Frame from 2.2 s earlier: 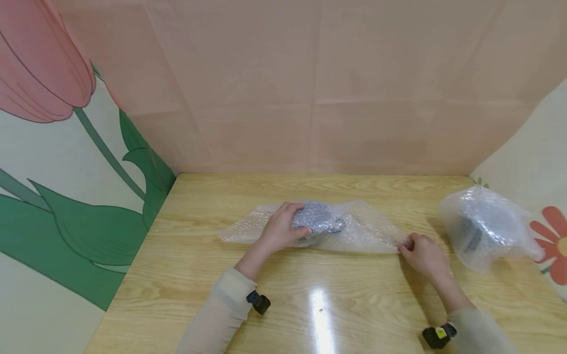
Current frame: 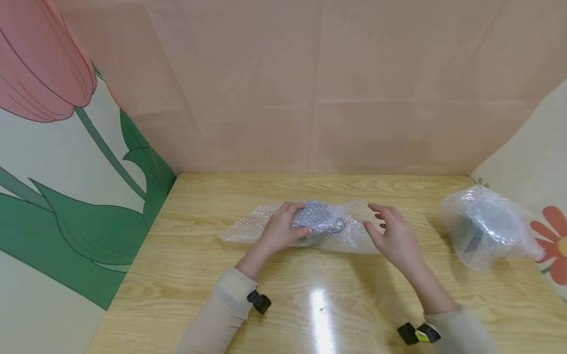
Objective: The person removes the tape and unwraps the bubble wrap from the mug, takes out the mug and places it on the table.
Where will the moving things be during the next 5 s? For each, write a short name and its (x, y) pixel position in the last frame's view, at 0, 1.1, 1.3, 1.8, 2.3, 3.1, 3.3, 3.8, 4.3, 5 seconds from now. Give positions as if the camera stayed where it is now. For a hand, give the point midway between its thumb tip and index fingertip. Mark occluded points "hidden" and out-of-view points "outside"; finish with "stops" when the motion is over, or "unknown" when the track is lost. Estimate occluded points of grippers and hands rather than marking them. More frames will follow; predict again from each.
left hand: (319, 217) (320, 220) (322, 222) (322, 226) (321, 225) (320, 221) (317, 220) (315, 216) (315, 212) (313, 201)
right hand: (379, 214) (355, 225) (354, 226) (349, 227) stops

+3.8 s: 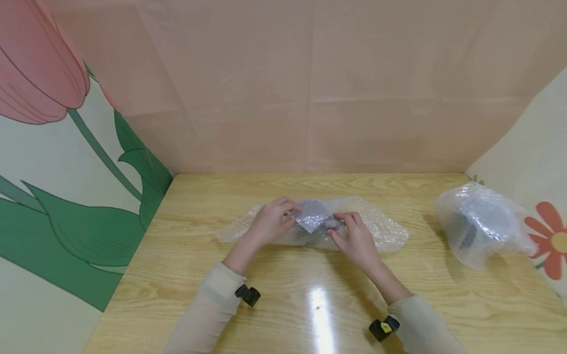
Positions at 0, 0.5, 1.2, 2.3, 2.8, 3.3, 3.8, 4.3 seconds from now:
left hand: (310, 215) (311, 211) (309, 200) (304, 182) (303, 175) stops

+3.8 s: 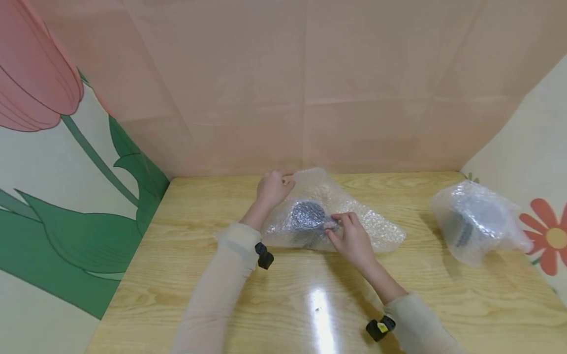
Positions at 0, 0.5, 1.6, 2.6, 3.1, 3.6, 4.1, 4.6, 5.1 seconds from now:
clear bubble wrap sheet: (311, 218) (311, 219) (309, 219) (309, 219) (310, 219) (309, 221) (309, 223) (309, 227) (309, 230)
left hand: (304, 176) (302, 177) (301, 185) (293, 197) (290, 196) (290, 195) (290, 200) (294, 206) (302, 210)
right hand: (340, 225) (340, 224) (342, 220) (341, 217) (345, 219) (345, 229) (344, 244) (344, 255) (340, 266)

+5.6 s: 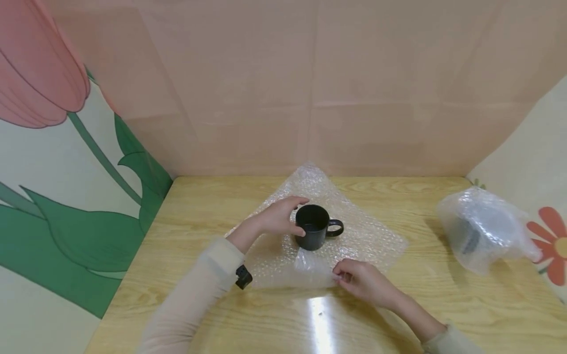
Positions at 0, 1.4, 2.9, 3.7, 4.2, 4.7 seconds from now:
clear bubble wrap sheet: (313, 237) (312, 244) stops
right hand: (346, 281) (354, 300) (348, 230) (344, 223) stops

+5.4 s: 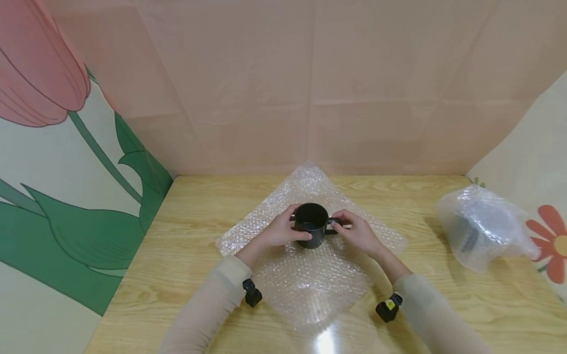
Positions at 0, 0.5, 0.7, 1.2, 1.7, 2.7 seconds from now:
black mug: (311, 225) (311, 224) (310, 224) (307, 220) (295, 218) (264, 212)
left hand: (319, 220) (319, 219) (319, 219) (315, 216) (304, 213) (269, 208)
right hand: (342, 223) (342, 222) (342, 221) (338, 217) (327, 214) (295, 207)

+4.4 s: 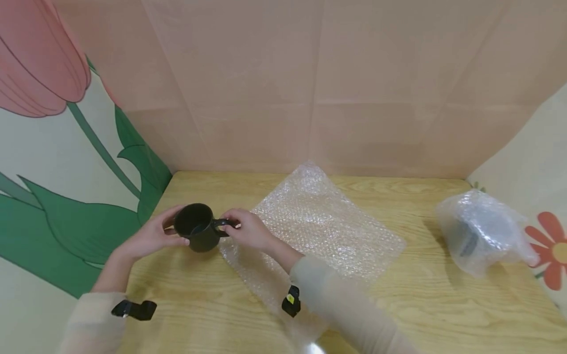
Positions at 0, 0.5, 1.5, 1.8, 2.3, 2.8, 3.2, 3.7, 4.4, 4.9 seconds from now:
black mug: (198, 227) (187, 240) (187, 251) stops
left hand: (201, 224) (189, 237) (187, 249) (189, 247) (188, 245) (182, 237) (182, 226) (195, 208) (232, 194) (258, 199)
right hand: (231, 226) (221, 238) (219, 249) (219, 248) (221, 244) (227, 239) (235, 232) (249, 223) (273, 220) (286, 224)

